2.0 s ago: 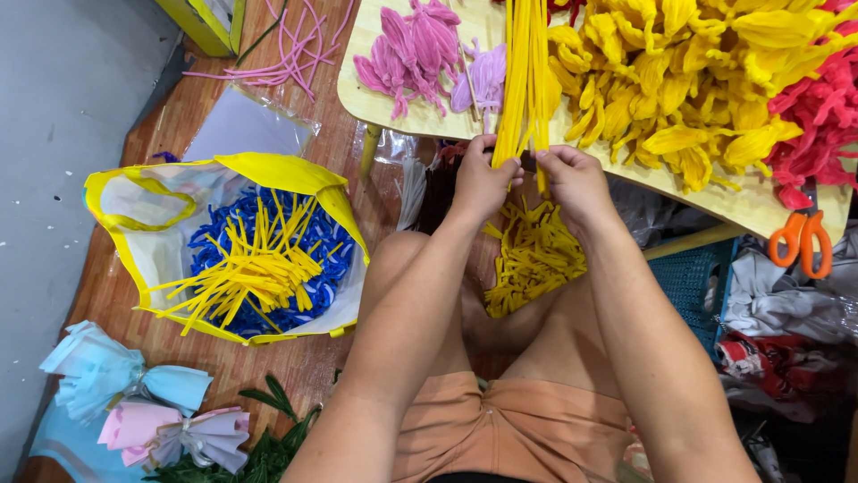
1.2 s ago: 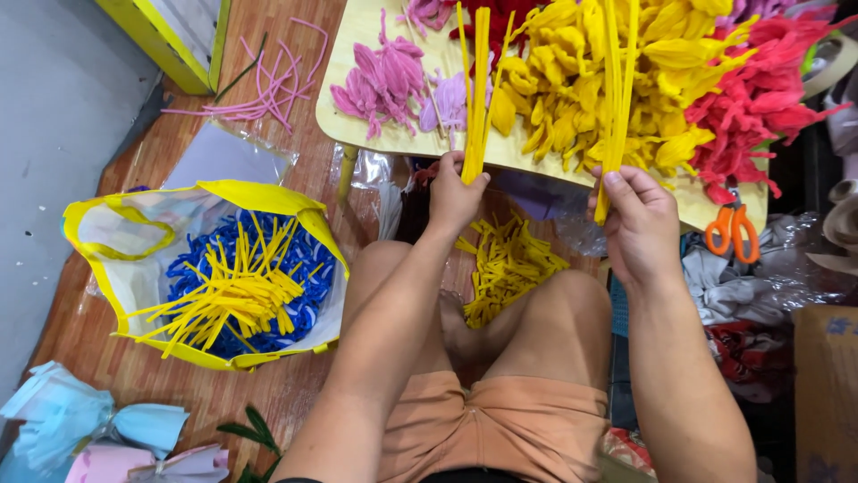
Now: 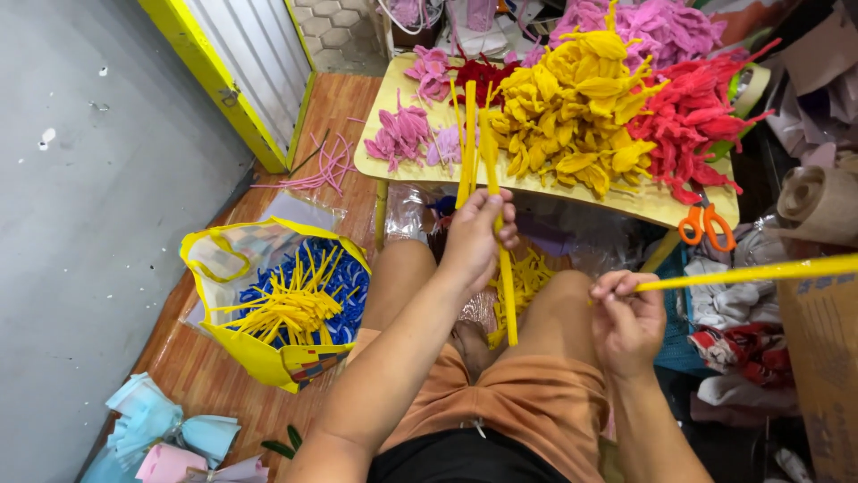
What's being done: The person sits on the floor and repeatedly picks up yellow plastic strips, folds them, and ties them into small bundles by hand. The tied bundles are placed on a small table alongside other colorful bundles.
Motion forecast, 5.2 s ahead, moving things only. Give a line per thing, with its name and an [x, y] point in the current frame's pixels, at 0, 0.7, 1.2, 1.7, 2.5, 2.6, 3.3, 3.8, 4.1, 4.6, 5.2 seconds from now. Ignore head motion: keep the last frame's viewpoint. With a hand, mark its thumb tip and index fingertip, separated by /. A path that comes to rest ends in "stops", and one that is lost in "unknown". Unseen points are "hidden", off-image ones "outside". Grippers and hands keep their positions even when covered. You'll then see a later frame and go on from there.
small bunch of yellow strips: [500, 228] [517, 281] [534, 256] [526, 261] [513, 279] [513, 279] [513, 279] [523, 298] [529, 266] [540, 265] [537, 268]
thin bunch of yellow strips: [751, 274] [520, 427] [619, 206] [612, 221] [604, 213] [619, 221] [645, 230] [485, 389] [544, 364] [550, 253] [647, 206]
left hand: [497, 194]/[506, 194] [487, 175]/[510, 180] [530, 211]/[554, 222] [527, 214]/[544, 231] [520, 200]/[523, 216] [517, 199]/[522, 216] [523, 207]/[518, 215] [548, 229]/[544, 237] [533, 224]/[541, 236] [563, 250]/[565, 251] [544, 224]/[566, 235]
right hand: [607, 289]/[623, 290] [529, 343]/[515, 337] [529, 283]/[522, 277] [527, 285]/[519, 279] [511, 301]/[494, 283] [513, 306]/[499, 289] [545, 293]/[530, 272] [530, 298]/[516, 297] [534, 289]/[528, 291] [536, 283]/[542, 295] [538, 280]/[533, 272]

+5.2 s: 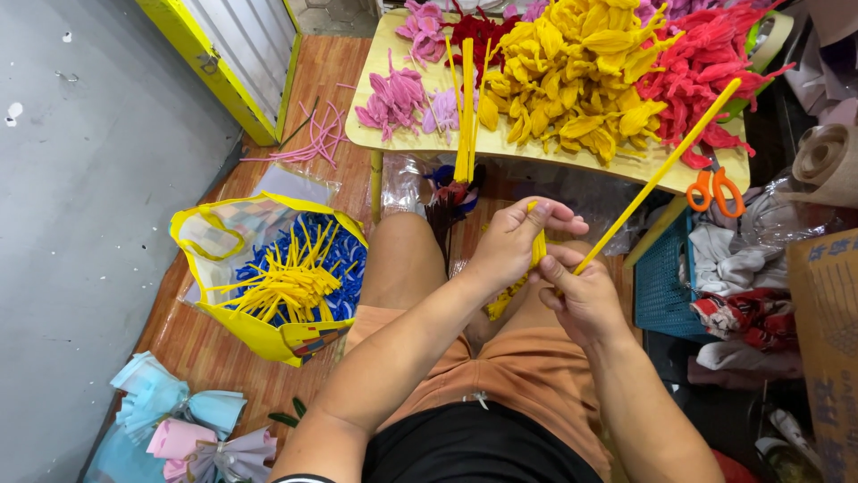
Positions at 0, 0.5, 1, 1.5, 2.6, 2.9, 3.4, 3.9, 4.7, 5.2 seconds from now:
small bunch of yellow strips: [539, 246] [540, 244] [532, 253] [523, 250] [540, 227] [539, 228] [549, 239] [547, 241] [562, 255] [566, 260]
thin bunch of yellow strips: [657, 177] [656, 180] [682, 186] [539, 213] [564, 254] [567, 258] [591, 254] [568, 258] [584, 267] [585, 271]
left hand: [546, 200]/[570, 211] [554, 204]/[579, 217] [546, 221]/[566, 221] [514, 256]/[499, 262] [536, 228]/[561, 235] [535, 228]/[558, 233] [543, 241]/[567, 228] [538, 239]/[568, 239] [560, 255]/[585, 241] [564, 262]/[588, 242]
right hand: [540, 258]/[534, 250] [532, 259]/[529, 255] [527, 268]/[528, 265] [585, 247]/[584, 239] [576, 271]/[565, 278] [579, 275]/[568, 287] [607, 260]/[589, 262] [578, 262]/[572, 258] [584, 256]/[579, 259] [581, 254]/[575, 262]

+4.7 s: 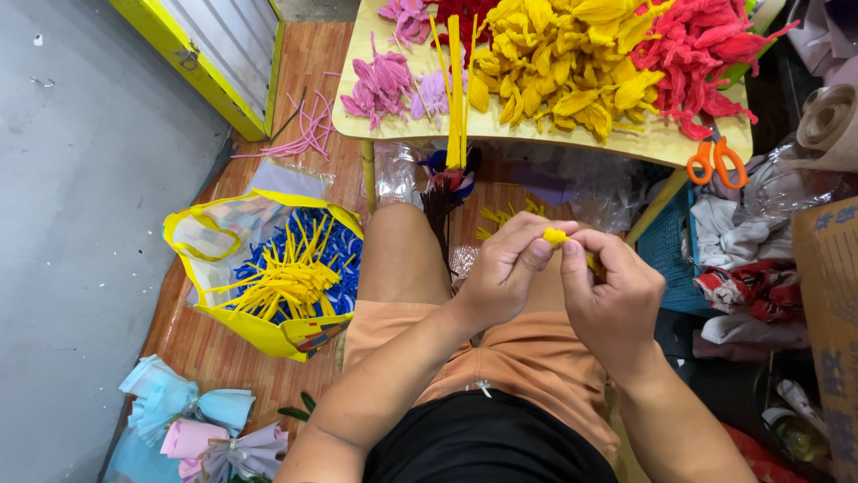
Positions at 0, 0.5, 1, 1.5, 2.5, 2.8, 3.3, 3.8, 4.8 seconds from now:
small bunch of yellow strips: [551, 236] [555, 241] [548, 241] [534, 233] [521, 239] [528, 257] [567, 255] [575, 257] [533, 238]
thin bunch of yellow strips: [574, 247] [575, 252] [576, 261] [571, 253] [561, 286] [548, 293] [604, 227] [617, 235] [581, 221]
left hand: [548, 236]/[573, 220] [552, 243]/[577, 221] [544, 243]/[569, 222] [535, 237]/[559, 213] [534, 243]/[541, 250] [543, 264]/[545, 272] [568, 261]/[573, 277] [569, 263]/[577, 273] [524, 245]/[516, 246]
right hand: [574, 236]/[569, 239] [570, 234]/[565, 242] [560, 254]/[565, 245] [580, 254]/[589, 248] [591, 227]/[584, 209] [526, 238]/[526, 219] [725, 183]/[695, 169] [730, 159]/[720, 160] [543, 247]/[558, 251]

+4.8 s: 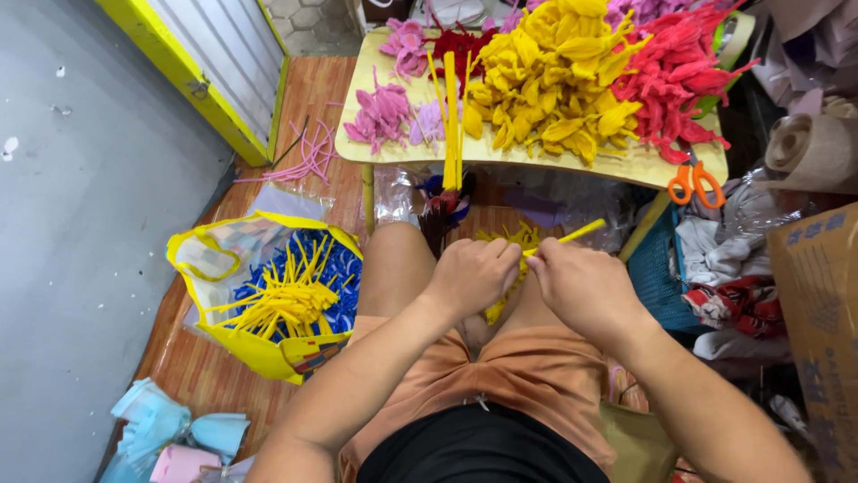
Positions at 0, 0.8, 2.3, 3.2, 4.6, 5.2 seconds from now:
small bunch of yellow strips: [526, 254] [537, 347] [536, 286] [505, 256] hidden hidden
thin bunch of yellow strips: [570, 237] [597, 409] [550, 349] [491, 224] hidden hidden
left hand: [517, 260]/[509, 261] [530, 353]/[520, 369] [515, 297]/[518, 290] [509, 271]/[512, 286] [364, 236]/[364, 232] [477, 187]/[466, 169]
right hand: [535, 262]/[550, 266] [546, 358]/[559, 364] [532, 294]/[528, 297] [521, 276]/[521, 264] [495, 202]/[496, 199] [481, 188]/[480, 188]

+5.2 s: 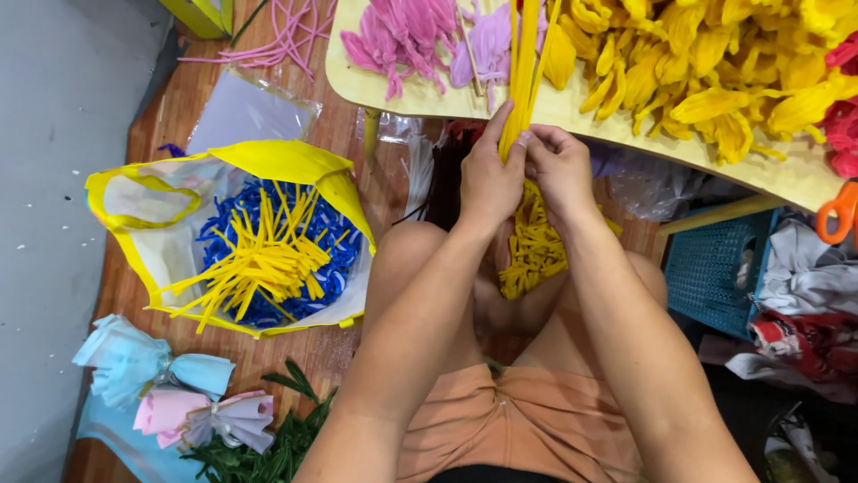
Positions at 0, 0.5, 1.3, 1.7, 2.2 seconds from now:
small bunch of yellow strips: [539, 60] [565, 75] [554, 235] [572, 330] [557, 337]
left hand: [523, 137]/[510, 101] [515, 146]/[509, 107] [544, 185]/[579, 181] [593, 208]/[635, 176] [540, 183]/[571, 204]
right hand: [525, 132]/[523, 128] [564, 128]/[561, 123] [568, 331]/[563, 321] [562, 425]/[551, 414] outside/[552, 480]

